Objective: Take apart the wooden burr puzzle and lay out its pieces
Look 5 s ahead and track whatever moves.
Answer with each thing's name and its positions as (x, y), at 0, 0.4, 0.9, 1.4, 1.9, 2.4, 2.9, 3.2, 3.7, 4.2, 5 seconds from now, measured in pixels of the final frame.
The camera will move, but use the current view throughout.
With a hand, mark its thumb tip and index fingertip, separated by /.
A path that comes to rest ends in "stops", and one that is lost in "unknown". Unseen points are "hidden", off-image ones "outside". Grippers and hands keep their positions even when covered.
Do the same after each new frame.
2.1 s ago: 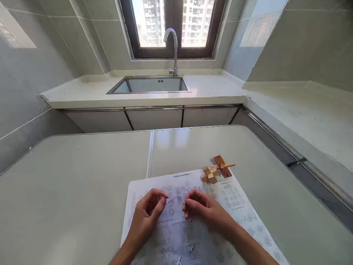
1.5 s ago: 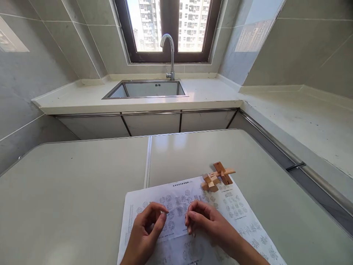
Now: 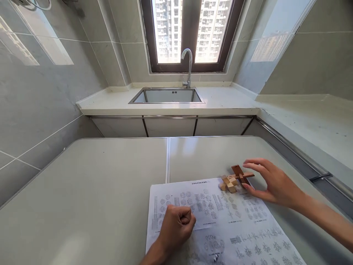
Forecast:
wooden puzzle slat with T-shaped notch: (240, 176) (242, 177) (241, 178) (239, 175) (231, 162) (205, 213) (207, 212) stops
wooden puzzle slat with closed slot: (240, 176) (242, 177) (241, 178) (239, 175) (231, 162) (204, 213) (206, 210) (206, 206) (207, 208) stops
wooden puzzle slat with L-shaped notch: (244, 176) (243, 177) (239, 176) (236, 173) (228, 161) (201, 215) (203, 209) (204, 205) (206, 208) stops
left hand: (192, 218)/(179, 223) (194, 217)/(180, 223) (195, 215)/(181, 223) (194, 214)/(181, 224) (194, 211)/(181, 222) (198, 218)/(201, 214) (201, 214)/(201, 215) (195, 212)/(200, 209) (197, 215)/(201, 213) (199, 219)/(204, 217) (202, 218)/(203, 216)
right hand: (246, 182)/(242, 168) (247, 182)/(232, 164) (249, 183)/(228, 169) (247, 178)/(230, 169) (241, 168)/(225, 159) (218, 221)/(196, 209) (222, 224)/(198, 207) (224, 225)/(211, 211) (225, 227)/(212, 215) (227, 238)/(212, 216) (225, 238)/(208, 214)

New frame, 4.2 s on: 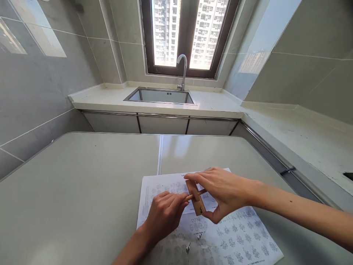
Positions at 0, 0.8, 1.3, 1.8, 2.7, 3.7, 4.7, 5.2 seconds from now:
wooden puzzle slat with T-shaped notch: (196, 197) (194, 196) (196, 188) (184, 176) (186, 184) (185, 193) (184, 193) (182, 194)
wooden puzzle slat with closed slot: (196, 195) (194, 194) (195, 187) (183, 175) (190, 188) (189, 194) (186, 191) (182, 194)
wooden puzzle slat with L-shaped notch: (195, 195) (194, 194) (193, 188) (181, 177) (184, 187) (185, 194) stops
left hand: (185, 201)/(189, 199) (187, 199)/(189, 199) (182, 194)/(186, 190) (174, 182)/(179, 185) (177, 190)/(178, 189) (183, 185)/(185, 192) (190, 216)/(182, 173) (185, 213)/(184, 179)
right hand: (208, 213)/(195, 195) (206, 213)/(192, 193) (207, 205)/(194, 188) (194, 166)/(196, 180) (187, 192)/(190, 207) (191, 197)/(184, 198) (191, 197)/(187, 199) (191, 194)/(188, 197)

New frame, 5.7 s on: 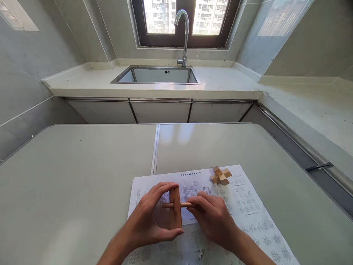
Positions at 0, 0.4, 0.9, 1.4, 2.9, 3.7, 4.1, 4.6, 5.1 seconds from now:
wooden puzzle slat with T-shaped notch: (176, 209) (173, 213) (156, 191) (154, 191) (152, 191) (152, 191) (152, 191) (152, 191) (159, 200)
wooden puzzle slat with closed slot: (176, 206) (175, 208) (175, 206) (182, 189) (176, 214) (158, 195) (162, 194) (165, 197) (166, 200)
wooden puzzle slat with L-shaped notch: (181, 205) (180, 207) (183, 207) (183, 190) (184, 209) (193, 188) (187, 193) (178, 194) (172, 199)
left hand: (179, 232)/(177, 186) (178, 233)/(178, 187) (166, 205)/(151, 173) (159, 198)/(154, 171) (178, 240)/(174, 185) (163, 209)/(159, 175) (166, 208)/(165, 176) (170, 209)/(169, 179) (174, 215)/(179, 185)
right hand: (191, 205)/(189, 208) (190, 208)/(187, 210) (188, 208)/(186, 209) (193, 195)/(190, 198) (192, 204)/(202, 214) (203, 186)/(210, 202) (193, 196)/(204, 208) (186, 203)/(192, 213) (185, 208)/(178, 205)

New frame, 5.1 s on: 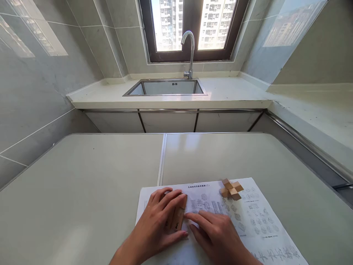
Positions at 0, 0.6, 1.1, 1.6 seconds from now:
wooden puzzle slat with T-shaped notch: (167, 213) (154, 207) (147, 205) (147, 205)
wooden puzzle slat with closed slot: (174, 213) (164, 207) (157, 202) (157, 202)
wooden puzzle slat with L-shaped notch: (180, 212) (167, 203) (166, 199) (166, 199)
left hand: (182, 230)/(187, 198) (175, 214)/(174, 187) unknown

